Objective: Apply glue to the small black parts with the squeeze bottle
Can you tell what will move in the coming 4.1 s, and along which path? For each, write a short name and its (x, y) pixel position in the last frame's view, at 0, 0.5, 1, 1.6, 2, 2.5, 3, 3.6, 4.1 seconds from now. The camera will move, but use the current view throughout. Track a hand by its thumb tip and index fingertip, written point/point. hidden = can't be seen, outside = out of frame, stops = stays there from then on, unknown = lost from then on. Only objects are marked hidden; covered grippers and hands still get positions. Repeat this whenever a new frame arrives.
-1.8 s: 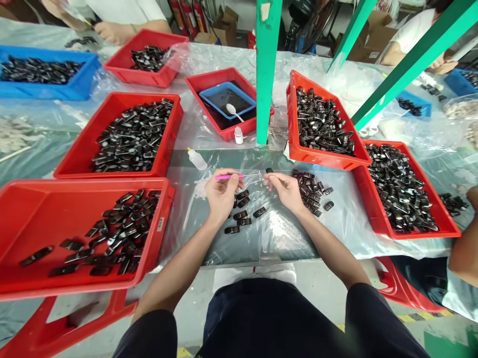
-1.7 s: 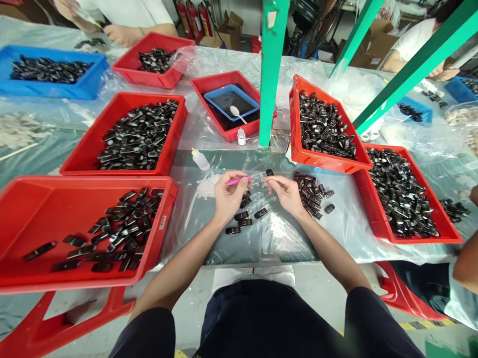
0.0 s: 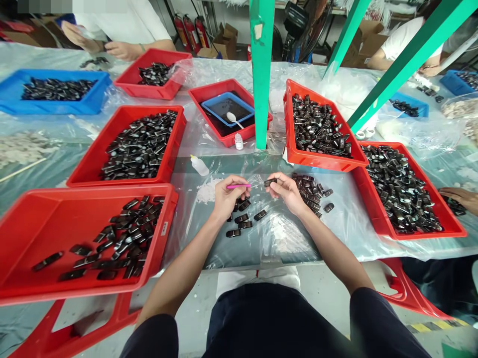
pink-handled pick tool: (240, 186) (246, 185) (245, 192) (247, 193) (235, 185) (240, 187) (247, 193) hidden hidden
small black plastic part: (270, 182) (272, 181) (272, 181) (269, 186) (270, 182) (276, 178) (279, 178) stops
left hand: (248, 186)/(247, 185) (244, 186)/(244, 185) (250, 197)/(254, 196) (249, 197)/(253, 197) (242, 185)/(242, 185) (248, 188)/(247, 187) (250, 194)/(252, 193) (258, 202)/(260, 201) (260, 201)/(260, 205)
right hand: (269, 182)/(269, 180) (273, 181)/(271, 179) (267, 182)/(269, 180) (267, 190)/(265, 187) (268, 181)/(269, 181) (277, 175)/(277, 177) (280, 176)/(281, 175) stops

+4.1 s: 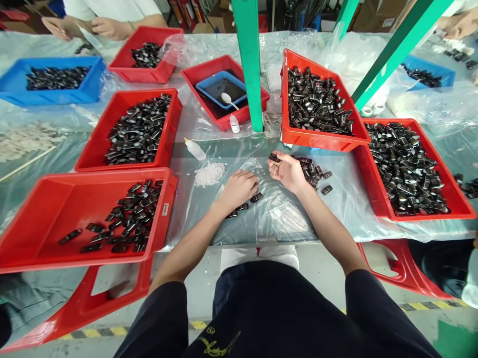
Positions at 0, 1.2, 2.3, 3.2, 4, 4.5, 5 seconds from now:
pink-handled pick tool: hidden (234, 171) (230, 159) (221, 157) (226, 160) stops
small black plastic part: (274, 158) (263, 168) (256, 164) (250, 168) (248, 172) stops
left hand: (257, 185)/(256, 188) (248, 166)/(250, 165) (224, 154)/(225, 156) (210, 149)/(217, 155) (219, 151)/(223, 158) stops
right hand: (276, 155)/(276, 155) (262, 164)/(264, 166) (257, 164)/(255, 163) (250, 174)/(251, 170) (247, 177)/(248, 173) stops

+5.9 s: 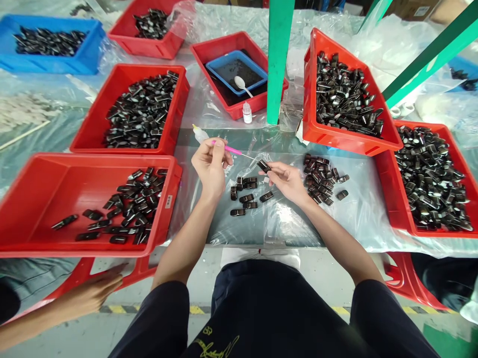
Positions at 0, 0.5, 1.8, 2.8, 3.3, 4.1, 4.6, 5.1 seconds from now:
pink-handled pick tool: (232, 150) (239, 155) (227, 148) (401, 228) outside hidden hidden hidden
small black plastic part: (264, 165) (263, 168) (265, 168) (271, 162) (274, 159) (277, 154) (284, 151) (280, 155)
left hand: (221, 136)/(226, 148) (234, 144)/(235, 152) (214, 132)/(218, 147) (371, 234)/(437, 258) outside (245, 149)/(245, 146) (268, 175)/(271, 177) (267, 180)/(268, 181)

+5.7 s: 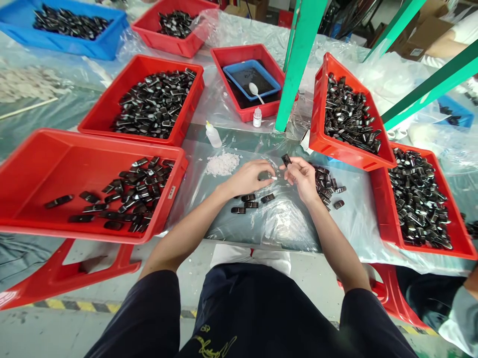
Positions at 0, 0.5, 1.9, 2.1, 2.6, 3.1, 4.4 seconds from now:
small black plastic part: (286, 160) (275, 167) (275, 166) (276, 167) (276, 165) (278, 164) (283, 162)
translucent squeeze bottle with yellow nozzle: (213, 135) (213, 135) (213, 135) (213, 135) (213, 135) (213, 135) (222, 129)
left hand: (273, 180)/(274, 179) (272, 163)/(270, 162) (271, 166)/(271, 165) (273, 168)/(271, 167) (271, 164)/(271, 154) (277, 171)/(275, 162) (235, 135)/(224, 130)
right hand: (286, 163)/(285, 161) (276, 170)/(275, 168) (275, 170)/(273, 166) (276, 171)/(273, 168) (277, 168)/(274, 165) (278, 169)/(276, 165) (284, 164)/(280, 160)

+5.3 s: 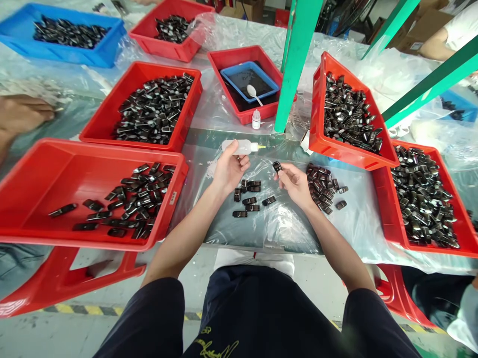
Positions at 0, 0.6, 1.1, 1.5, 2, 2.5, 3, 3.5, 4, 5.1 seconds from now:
translucent squeeze bottle with yellow nozzle: (240, 147) (244, 154) (246, 157) stops
left hand: (239, 136)/(244, 152) (249, 145)/(248, 155) (251, 151)/(251, 157) (251, 153)/(251, 157) (250, 152)/(251, 157) (250, 152)/(250, 158) (250, 152)/(250, 158) (250, 155)/(250, 158) (249, 154)/(250, 156) (252, 158)/(253, 157)

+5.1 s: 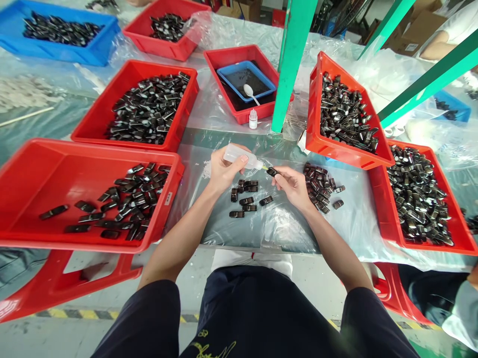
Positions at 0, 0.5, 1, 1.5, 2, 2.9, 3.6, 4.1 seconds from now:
left hand: (248, 157)/(249, 157) (249, 157)/(249, 157) (251, 157)/(248, 160) (246, 157)/(248, 157) (247, 160)/(249, 153) (242, 159)/(247, 156) (244, 152)/(248, 155) (240, 151)/(245, 156)

